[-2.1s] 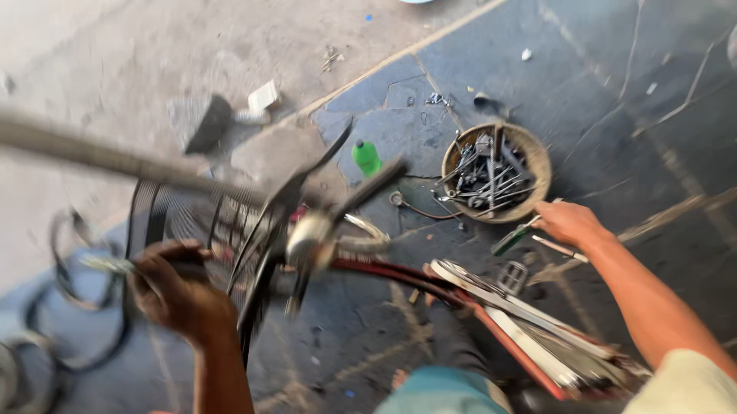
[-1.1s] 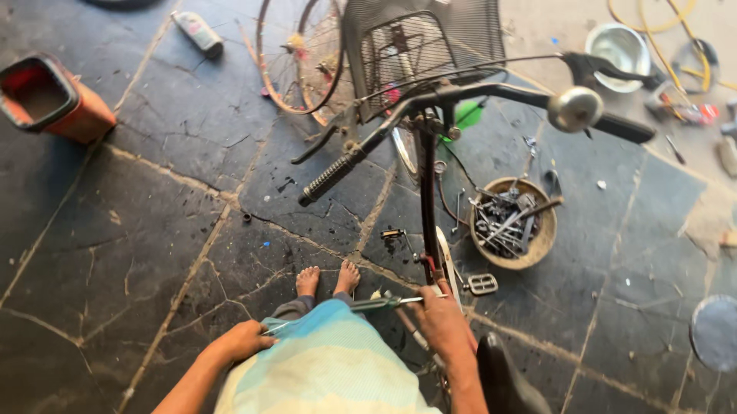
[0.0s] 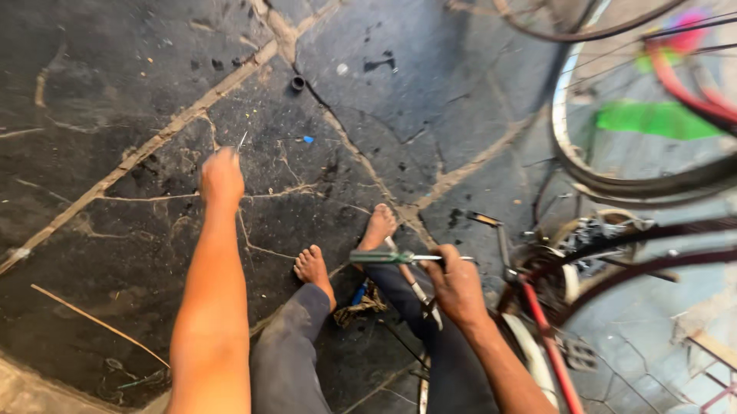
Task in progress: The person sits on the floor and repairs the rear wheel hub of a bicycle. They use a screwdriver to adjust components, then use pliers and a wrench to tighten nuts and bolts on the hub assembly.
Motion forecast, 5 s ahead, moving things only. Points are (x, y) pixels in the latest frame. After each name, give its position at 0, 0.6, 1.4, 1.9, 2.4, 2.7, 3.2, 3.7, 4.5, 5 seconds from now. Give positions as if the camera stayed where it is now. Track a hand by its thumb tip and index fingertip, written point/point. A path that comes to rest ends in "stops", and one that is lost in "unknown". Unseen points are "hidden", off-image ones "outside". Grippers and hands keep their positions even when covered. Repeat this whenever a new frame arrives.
green-handled screwdriver: (401, 258) (461, 76) (494, 267) (446, 341) (415, 322) (433, 326) (430, 338) stops
metal pliers: (421, 293) (417, 133) (440, 274) (402, 311) (389, 296) stops
perforated metal strip: (241, 143) hidden hidden (498, 246) (440, 280) (425, 284) (414, 273) (425, 276) (424, 288) (424, 295)
perforated metal strip: (241, 143) hidden hidden (496, 246) (438, 285) (424, 289) (416, 278) (427, 281) (434, 276) (439, 273)
left hand: (238, 151)/(233, 151) (231, 105)/(222, 75) unknown
right hand: (425, 262)/(434, 255) (471, 103)/(473, 108) (492, 273)/(495, 274) (441, 333)/(437, 334) (413, 325)/(407, 334) (433, 330)/(424, 315) (437, 315)/(433, 293) (429, 318)/(428, 314) (416, 297)/(415, 295) (426, 308)/(429, 308)

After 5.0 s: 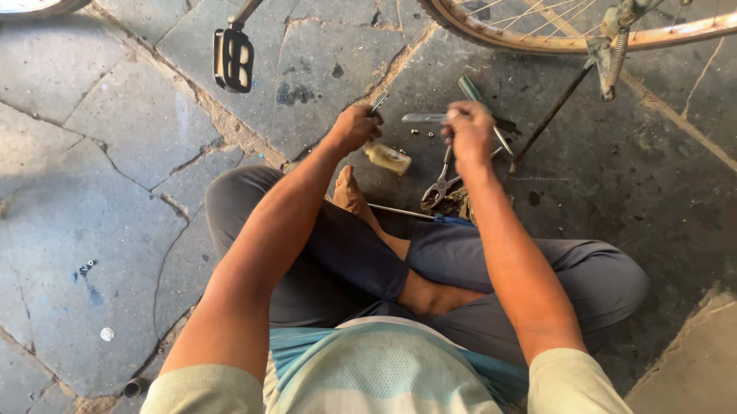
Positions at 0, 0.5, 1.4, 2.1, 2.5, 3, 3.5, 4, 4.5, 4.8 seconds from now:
perforated metal strip: (427, 117) (446, 101) (423, 136) (436, 101) (423, 101) (411, 87) (520, 15) outside outside outside
perforated metal strip: (377, 105) (384, 135) hidden hidden hidden hidden (382, 127) stops
left hand: (385, 122)/(391, 123) (385, 134)/(378, 123) (418, 131)/(419, 134) (414, 132)/(430, 80) (412, 129)/(430, 77) (402, 92)/(408, 76) outside unknown
right hand: (449, 108)/(449, 100) (471, 107)/(473, 95) (442, 109)/(443, 96) (415, 123)/(424, 118) (411, 124)/(414, 121) (412, 113)/(409, 112) (517, 29)/(516, 7) (599, 12)/(591, 2) outside outside

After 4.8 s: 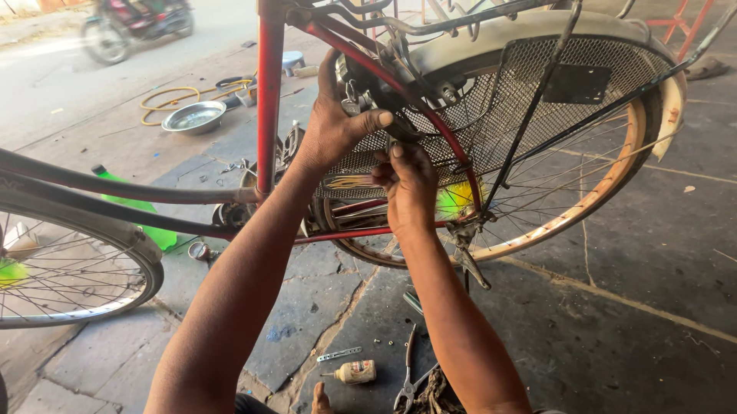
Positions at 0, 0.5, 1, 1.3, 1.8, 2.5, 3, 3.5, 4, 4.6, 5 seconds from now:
perforated metal strip: (393, 143) hidden hidden hidden hidden (440, 105) (439, 106) (440, 100) (446, 105) (444, 117) (437, 112)
left hand: (391, 120)/(338, 41) (375, 92)/(350, 58) (384, 109)/(337, 41) (387, 133)/(333, 38) (402, 131)/(330, 47) (402, 122)/(335, 48) (397, 120)/(337, 48) (406, 110)/(328, 41) (399, 117)/(332, 45) (407, 143)/(349, 52) (400, 110)/(351, 49)
right hand: (398, 147)/(394, 146) (395, 142)/(391, 141) (398, 136)/(393, 131) (405, 131)/(399, 130) (419, 141)/(411, 142) (450, 114)/(451, 114) (432, 118)/(431, 112) (437, 118)/(443, 110) (451, 111)/(458, 119) (451, 119)/(455, 126) (446, 115)/(449, 114)

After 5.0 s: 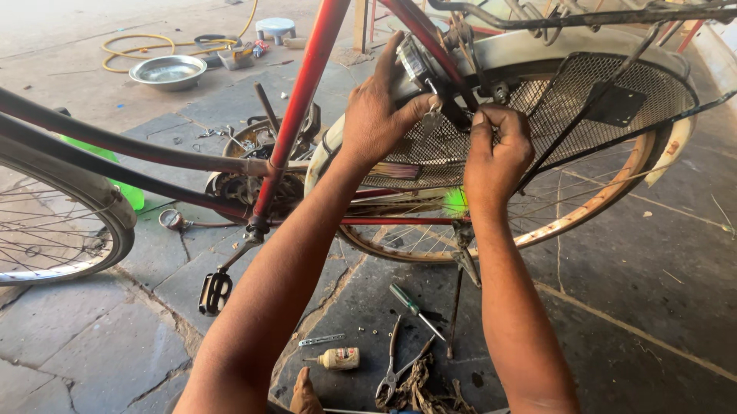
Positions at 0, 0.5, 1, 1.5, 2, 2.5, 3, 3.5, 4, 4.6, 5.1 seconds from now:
perforated metal strip: (470, 113) hidden hidden hidden (487, 110) (477, 112) (482, 103) (481, 105) (480, 102) (477, 110) (479, 112)
left hand: (437, 104)/(393, 31) (467, 156)/(467, 121) (491, 125)/(492, 96) (481, 127)/(484, 115) (462, 164)/(472, 127) (477, 129)/(461, 111) (469, 109)/(460, 112) (474, 117)/(465, 109) (469, 107)/(454, 112) (484, 114)/(462, 117) (505, 98)/(459, 108)
right hand: (479, 117)/(482, 116) (482, 119)/(483, 120) (499, 127)/(489, 125) (506, 121)/(532, 87) (500, 98)/(522, 76) (498, 96)/(507, 76) (496, 96)/(490, 81) (491, 90)/(487, 81) (494, 89)/(490, 76) (497, 94)/(491, 84) (500, 92)/(492, 84)

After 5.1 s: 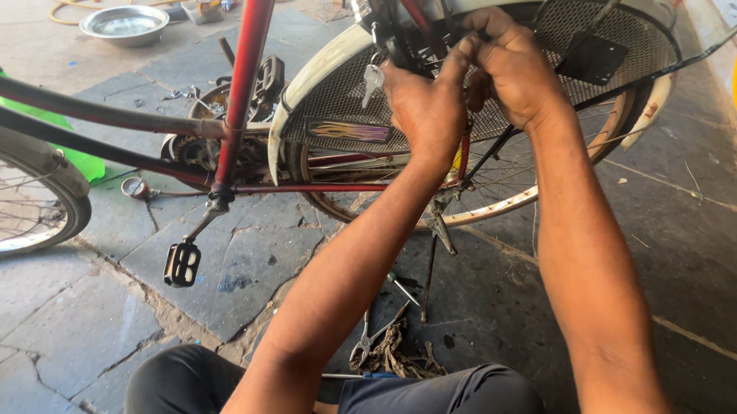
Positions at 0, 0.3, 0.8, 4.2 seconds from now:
metal pliers: (367, 338) (367, 338) (367, 338) (502, 349)
dirty brown rag: (400, 354) (400, 354) (400, 354) (479, 345)
left hand: (471, 46)/(423, 59) (465, 56)/(441, 68) (468, 70)/(414, 52) (415, 67)/(404, 80)
right hand: (468, 41)/(460, 31) (468, 38)/(462, 30) (467, 40)/(468, 28) (576, 322)/(549, 315)

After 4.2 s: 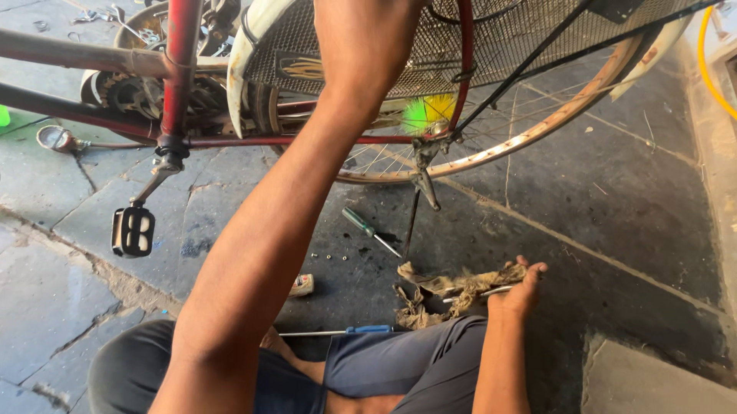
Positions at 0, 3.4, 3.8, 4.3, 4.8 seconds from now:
metal pliers: (478, 293) (589, 324) (380, 345) (512, 53) (518, 18)
dirty brown rag: (455, 290) (533, 311) stops
left hand: outside (364, 20)/(355, 13) (422, 0)/outside outside outside
right hand: (546, 265)/(521, 260) (593, 329)/(569, 324) (426, 320)/(419, 307) (496, 138)/(505, 98) (521, 97)/(532, 43)

